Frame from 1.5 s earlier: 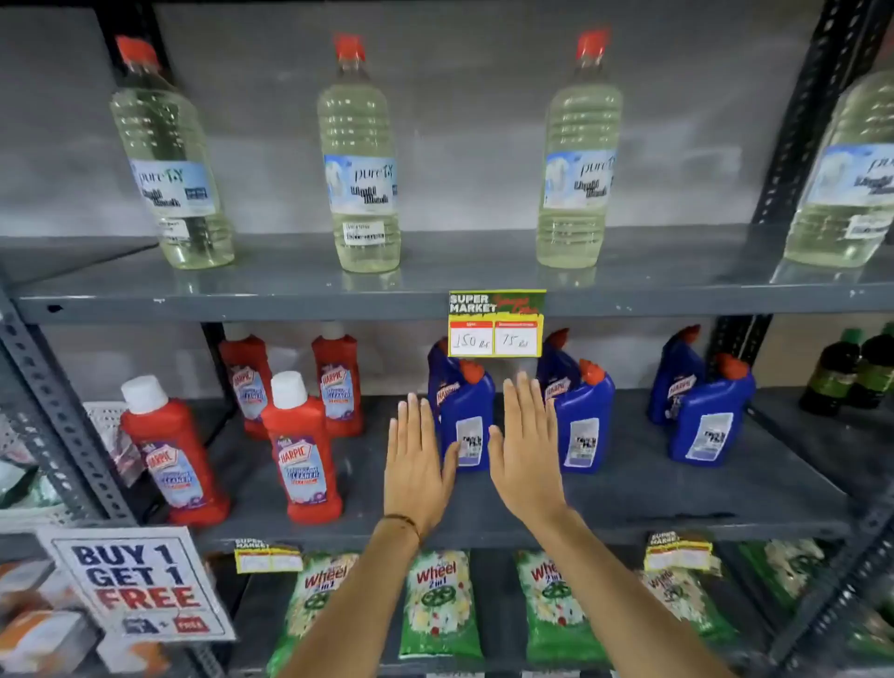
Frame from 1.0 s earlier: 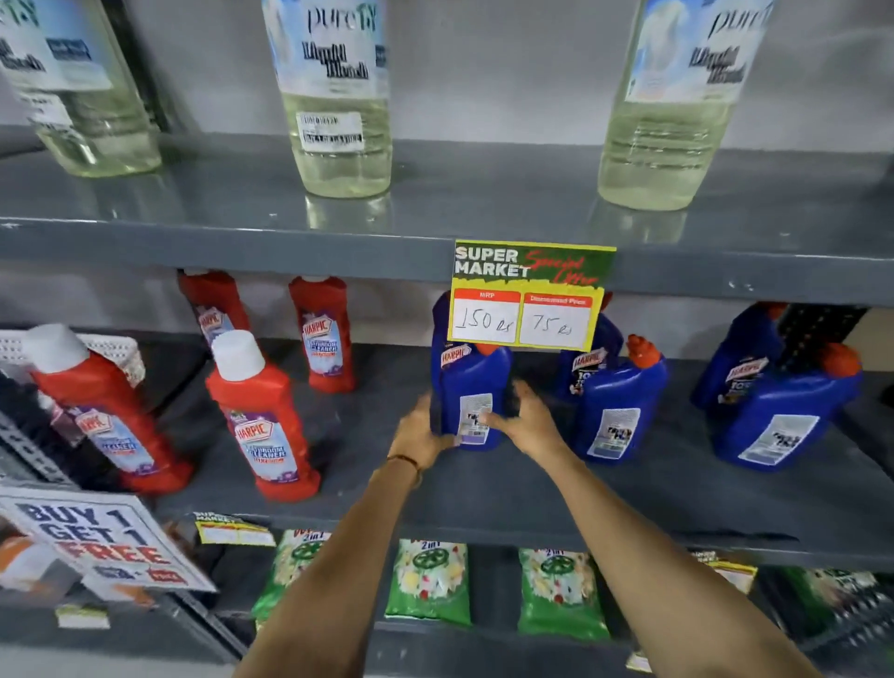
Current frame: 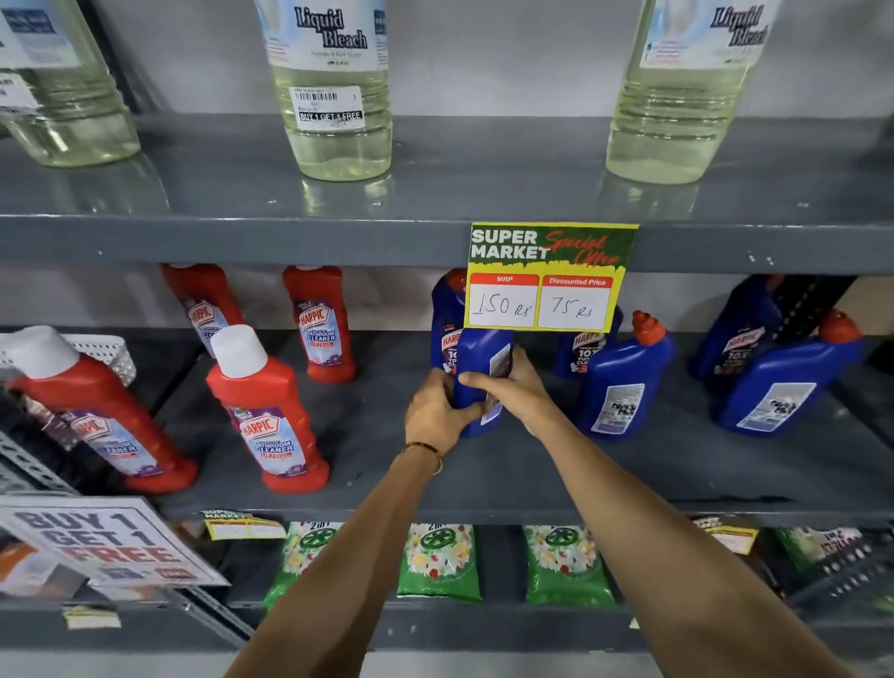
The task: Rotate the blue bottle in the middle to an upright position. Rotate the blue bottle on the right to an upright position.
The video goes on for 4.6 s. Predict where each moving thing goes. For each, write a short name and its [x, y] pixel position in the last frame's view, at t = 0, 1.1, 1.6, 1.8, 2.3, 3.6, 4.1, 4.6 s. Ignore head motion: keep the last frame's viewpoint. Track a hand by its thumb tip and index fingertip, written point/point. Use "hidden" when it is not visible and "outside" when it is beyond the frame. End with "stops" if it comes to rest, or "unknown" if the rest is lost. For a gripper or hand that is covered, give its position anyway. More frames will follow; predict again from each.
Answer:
blue Harpic bottle with orange cap: [483, 375] [474, 381] [466, 389] stops
blue Harpic bottle with orange cap: [622, 382] [622, 382] [622, 382] [622, 382] [622, 382] [647, 359] [638, 365] [618, 380]
left hand: [491, 404]/[456, 395] [487, 424]/[449, 395] [472, 435]/[439, 412] [471, 445]/[436, 427] [574, 458]/[533, 426] [632, 395]/[623, 385] [632, 411]/[618, 391] [627, 426]/[589, 402]
right hand: [458, 378]/[485, 344] [488, 393]/[486, 366] [485, 418]/[485, 385] [505, 420]/[520, 389] [635, 420]/[671, 413] [640, 374]/[630, 348] [650, 373]/[632, 354] [645, 392]/[634, 358]

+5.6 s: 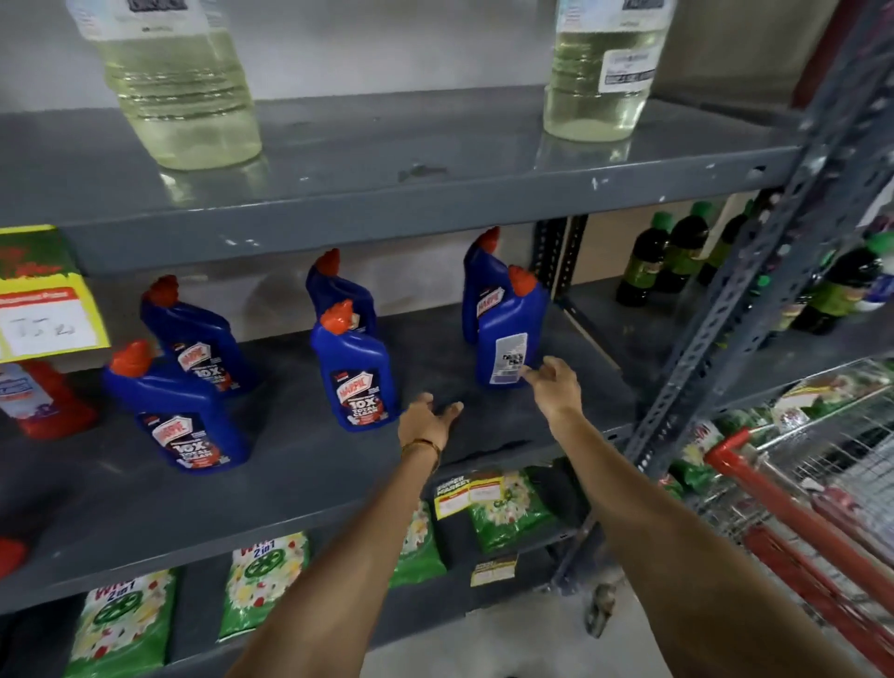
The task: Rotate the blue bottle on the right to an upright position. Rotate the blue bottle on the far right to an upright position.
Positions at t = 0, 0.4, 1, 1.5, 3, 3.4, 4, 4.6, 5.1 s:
blue Harpic bottle with orange cap: [510, 333] [509, 330] [529, 313] [523, 322] [517, 334] [524, 346] [542, 369] stops
left hand: [461, 400]/[433, 398] [507, 374]/[481, 348] [544, 347]/[509, 345] [506, 347]/[523, 358] [518, 382]/[495, 368] [523, 398]/[501, 382] [538, 425]/[514, 404] [541, 429]/[513, 409] [508, 440]/[479, 417]
right hand: [523, 365]/[546, 357] [523, 359]/[519, 337] [516, 331]/[509, 309] [523, 328]/[505, 318] [533, 383]/[526, 364] [540, 394]/[535, 375] [559, 416]/[556, 398] [561, 421]/[556, 402] [556, 432]/[561, 414]

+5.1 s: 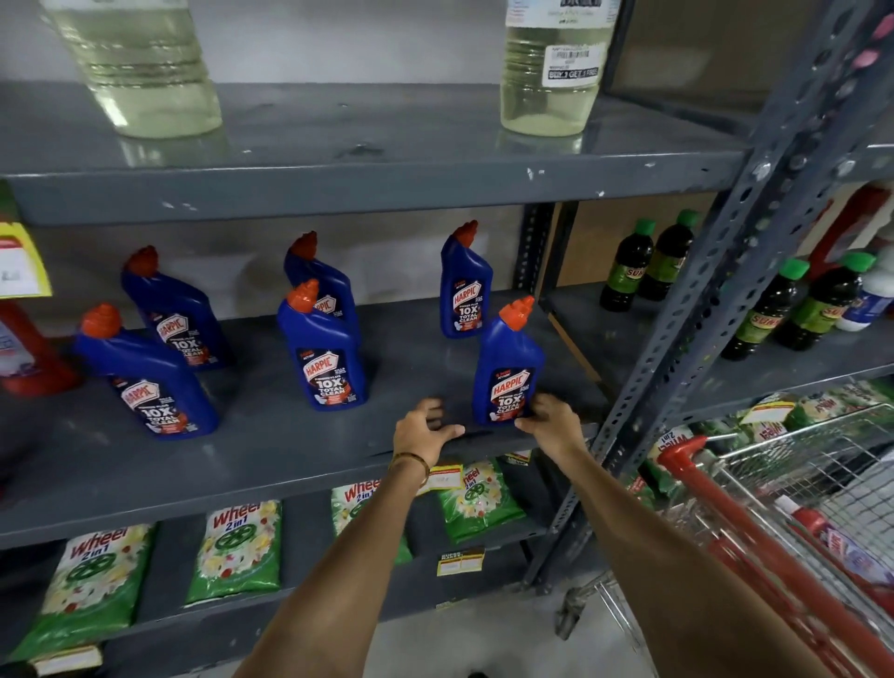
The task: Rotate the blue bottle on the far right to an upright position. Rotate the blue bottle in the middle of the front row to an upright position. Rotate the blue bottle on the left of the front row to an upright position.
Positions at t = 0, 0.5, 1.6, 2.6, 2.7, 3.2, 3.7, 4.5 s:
blue Harpic bottle with orange cap: [148, 380] [148, 380] [148, 380] [148, 380] [148, 380] [148, 380] [151, 378] [140, 408]
blue Harpic bottle with orange cap: [323, 352] [323, 352] [324, 375] [328, 396] stops
left hand: [465, 429]/[441, 405] [324, 439]/[305, 420] [314, 424]/[307, 413] [301, 448]/[289, 428] [280, 453]/[272, 434] [155, 471]/[154, 455] [133, 428]/[125, 416] [119, 454]/[125, 444]
right hand: [516, 426]/[523, 408] [411, 432]/[428, 421] [359, 410]/[362, 398] [363, 451]/[376, 426] [356, 453]/[369, 432] [241, 482]/[261, 469] [181, 424]/[214, 399] [177, 445]/[193, 438]

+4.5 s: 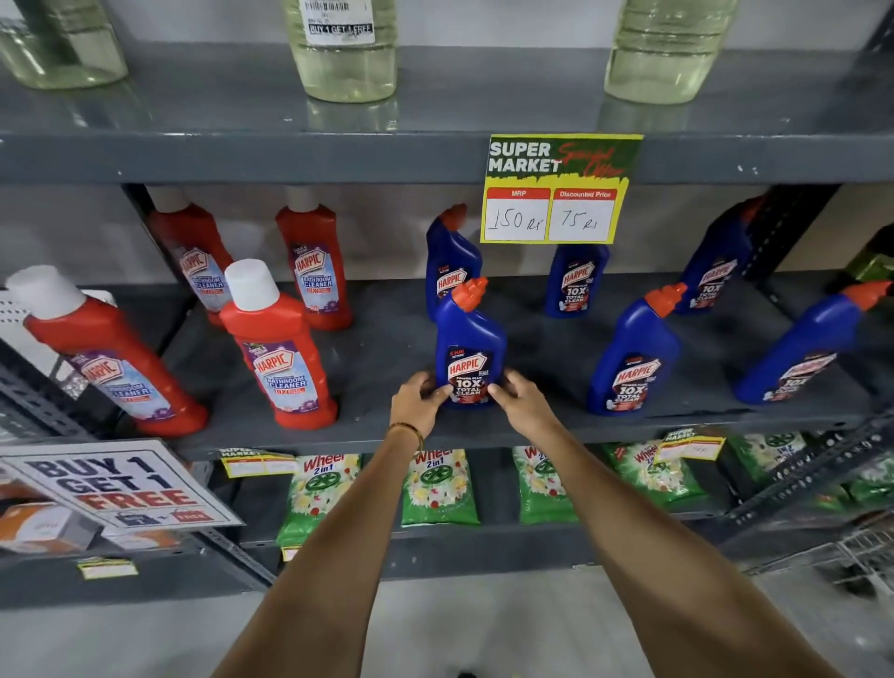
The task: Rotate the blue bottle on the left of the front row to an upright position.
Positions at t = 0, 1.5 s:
left hand: [450, 387]/[440, 379] [449, 419]/[424, 404]
right hand: [487, 385]/[488, 382] [498, 410]/[504, 396]

